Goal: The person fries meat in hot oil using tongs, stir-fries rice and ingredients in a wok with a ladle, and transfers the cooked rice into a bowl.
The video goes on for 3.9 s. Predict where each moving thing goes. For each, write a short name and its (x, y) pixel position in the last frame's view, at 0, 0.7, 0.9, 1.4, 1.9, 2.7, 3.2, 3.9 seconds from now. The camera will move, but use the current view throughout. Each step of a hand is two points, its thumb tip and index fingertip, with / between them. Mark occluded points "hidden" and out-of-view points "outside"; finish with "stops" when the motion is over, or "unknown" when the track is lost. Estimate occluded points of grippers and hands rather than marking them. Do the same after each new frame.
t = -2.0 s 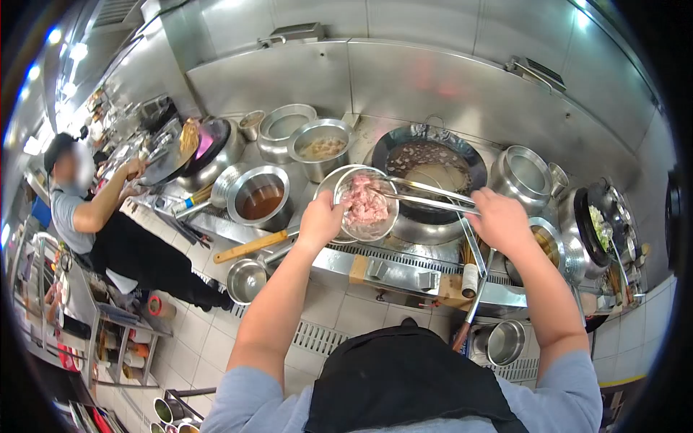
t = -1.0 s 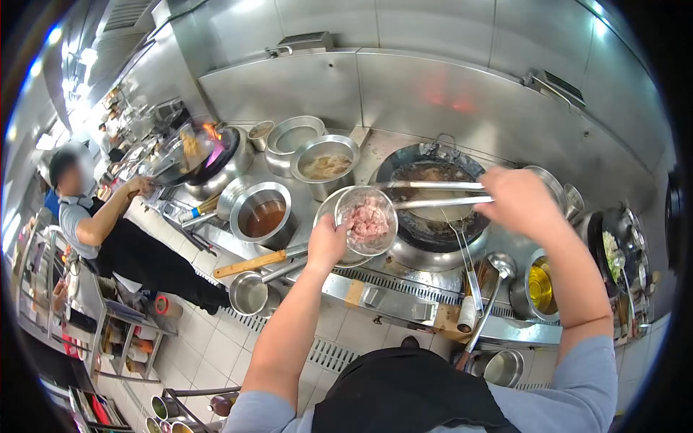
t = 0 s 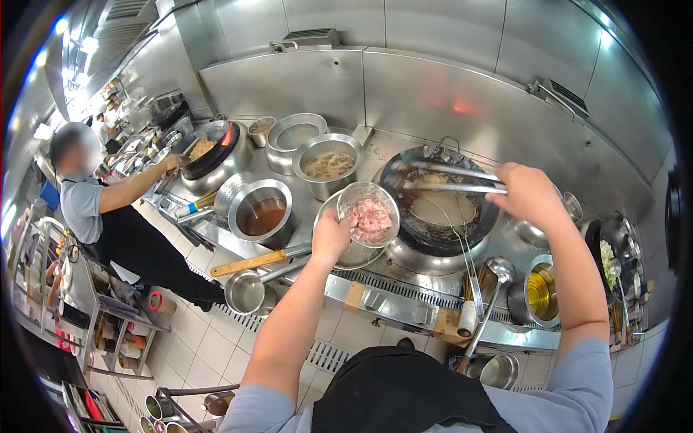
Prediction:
small steel meat bowl: (368, 214) (367, 224) (365, 220) (367, 222) (358, 224) (364, 226) (358, 226) (361, 218)
long metal tongs: (455, 179) (458, 171) (468, 165) (447, 173) (448, 164) (450, 166) (408, 229) (420, 213)
left hand: (340, 220)/(335, 223) (340, 226)/(336, 232) (338, 226)/(334, 231) (341, 225)/(338, 226) (335, 226)/(331, 228) (339, 228)/(334, 232) (331, 231)/(326, 233) (338, 221)/(336, 222)
right hand: (492, 192)/(503, 181) (475, 186)/(487, 185) (496, 178)/(507, 167) (487, 187)/(499, 174) (480, 179)/(490, 171) (475, 182)/(477, 181) (448, 244)/(460, 226) (460, 231)/(475, 215)

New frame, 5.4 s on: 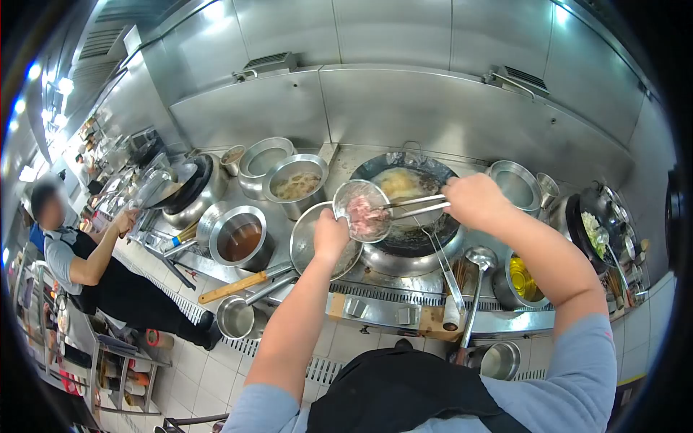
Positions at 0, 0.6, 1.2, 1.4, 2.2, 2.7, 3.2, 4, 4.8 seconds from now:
small steel meat bowl: (363, 211) (350, 215) (350, 216) (354, 217) (351, 206) (335, 220) (345, 207) (348, 209) (350, 210)
long metal tongs: (414, 206) (434, 149) (428, 164) (435, 172) (414, 182) (401, 174) (414, 181) (443, 152) (390, 199)
left hand: (340, 219)/(336, 221) (327, 225)/(326, 228) (329, 221)/(330, 225) (332, 223)/(332, 226) (323, 212)/(321, 211) (315, 225)/(314, 226) (322, 216)/(320, 219) (329, 216)/(329, 218) (324, 210)/(322, 211)
right hand: (455, 211)/(460, 200) (466, 163)/(475, 155) (461, 169)/(467, 165) (449, 177)/(456, 176) (453, 191)/(461, 173) (428, 179)/(435, 172) (447, 188)/(455, 171) (467, 164)/(479, 160) (427, 202)/(433, 188)

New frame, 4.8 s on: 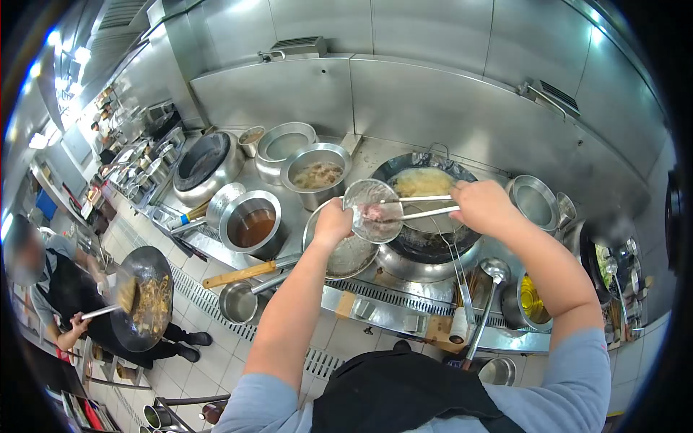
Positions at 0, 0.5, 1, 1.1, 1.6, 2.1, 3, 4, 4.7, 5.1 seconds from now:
small steel meat bowl: (374, 211) (347, 212) (295, 280) (284, 286) (324, 309) (478, 405) hidden hidden hidden hidden
long metal tongs: (419, 207) (428, 190) (463, 251) (441, 295) (380, 300) hidden hidden hidden hidden hidden
left hand: (346, 207)/(343, 208) (325, 216)/(319, 218) (264, 294)/(267, 293) (255, 299)/(256, 299) (289, 318)/(290, 318) (480, 402)/(481, 401) unknown
right hand: (457, 215)/(465, 201) (450, 201)/(460, 197) (500, 292)/(512, 268) (477, 337)/(485, 315) (388, 313)/(402, 305) outside unknown

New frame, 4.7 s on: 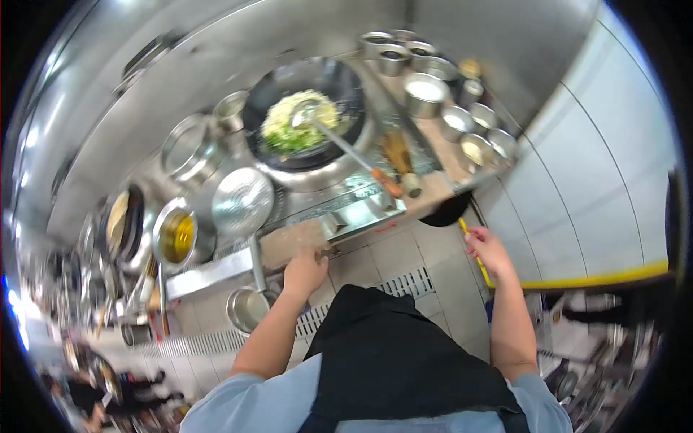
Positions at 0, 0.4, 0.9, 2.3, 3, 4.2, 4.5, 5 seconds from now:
blue and white striped cloth: outside outside outside (297, 346) (279, 289) (255, 282) (242, 286) (273, 264)
dark sauce squeeze bottle with tan cap: (469, 76) (469, 76) (469, 76) (469, 76) (469, 76) (416, 59) (334, 113) (485, 53)
left hand: (324, 259)/(316, 255) (304, 273)/(300, 271) (377, 419)/(385, 414) (285, 353)/(293, 324) (269, 288)/(294, 272) (246, 280)/(267, 264) (234, 285)/(258, 272) (254, 261)/(272, 252)
right hand: (468, 238)/(468, 232) (437, 237)/(433, 239) (404, 265)/(402, 259) (449, 239)/(452, 235) (475, 70)/(480, 70) (397, 60)/(390, 24) (320, 120)/(326, 99) (472, 30)/(482, 20)

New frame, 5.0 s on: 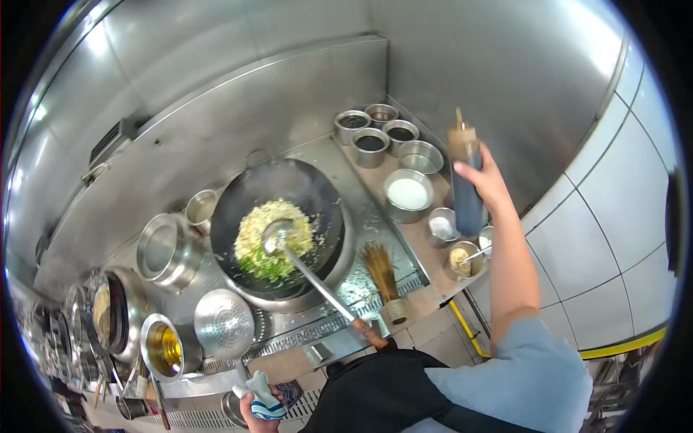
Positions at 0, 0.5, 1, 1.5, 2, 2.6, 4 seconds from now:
blue and white striped cloth: (263, 397) (301, 401) (290, 312) (313, 320) (314, 358) (302, 326) (300, 321)
dark sauce squeeze bottle with tan cap: (467, 182) (446, 161) (440, 180) stops
steel ladle with wooden handle: (319, 285) (319, 285) (315, 266) (351, 300) (341, 298) (323, 265) (329, 265)
black stir-fry wok with loop handles: (277, 227) (277, 227) (277, 227) (283, 244) (280, 269) (279, 248) (281, 246)
left hand: (245, 391)/(260, 380) (290, 397)/(297, 387) (267, 299)/(290, 301) (293, 312)/(296, 303) (296, 346)/(300, 341) (285, 318)/(293, 316) (283, 312)/(291, 310)
right hand: (457, 166)/(467, 142) (436, 155)/(450, 142) (352, 295)/(342, 270) (409, 305)/(399, 288) (391, 298)/(387, 286) (361, 279)/(362, 267) (374, 277)/(370, 261)

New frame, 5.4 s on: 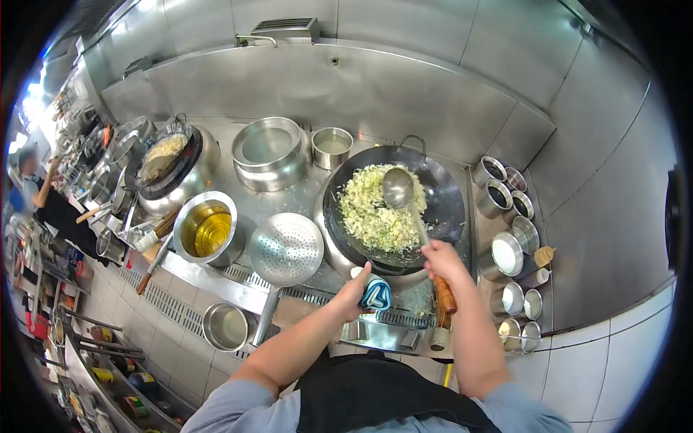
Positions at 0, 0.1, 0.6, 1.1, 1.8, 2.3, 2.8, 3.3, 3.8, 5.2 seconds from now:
blue and white striped cloth: (374, 292) (376, 287) (397, 291) (385, 338) (377, 306) (387, 292) (348, 335) (347, 343) (343, 342) (394, 280)
steel ladle with wooden handle: (420, 227) (440, 214) (446, 264) (453, 282) (440, 257) (451, 210) (439, 189) (420, 185) (426, 210) (438, 185)
black stir-fry wok with loop handles: (394, 206) (394, 205) (411, 223) (439, 255) (416, 231) (421, 214) (397, 211) (397, 211) (397, 211) (413, 213)
left hand: (367, 263)/(379, 283) (370, 260)/(384, 279) (388, 272)/(394, 272) (380, 315)/(386, 310) (370, 289)/(374, 291) (392, 270)/(395, 280) (354, 311)/(359, 319) (351, 319)/(354, 321) (347, 321)/(351, 325) (389, 264)/(397, 273)
right hand: (423, 248)/(421, 248) (440, 238)/(440, 237) (492, 306)/(487, 281) (491, 302)/(487, 283) (458, 299)/(460, 279) (469, 170)/(476, 183) (458, 138)/(467, 154) (429, 126)/(435, 138) (440, 155)/(450, 164) (437, 132)/(448, 141)

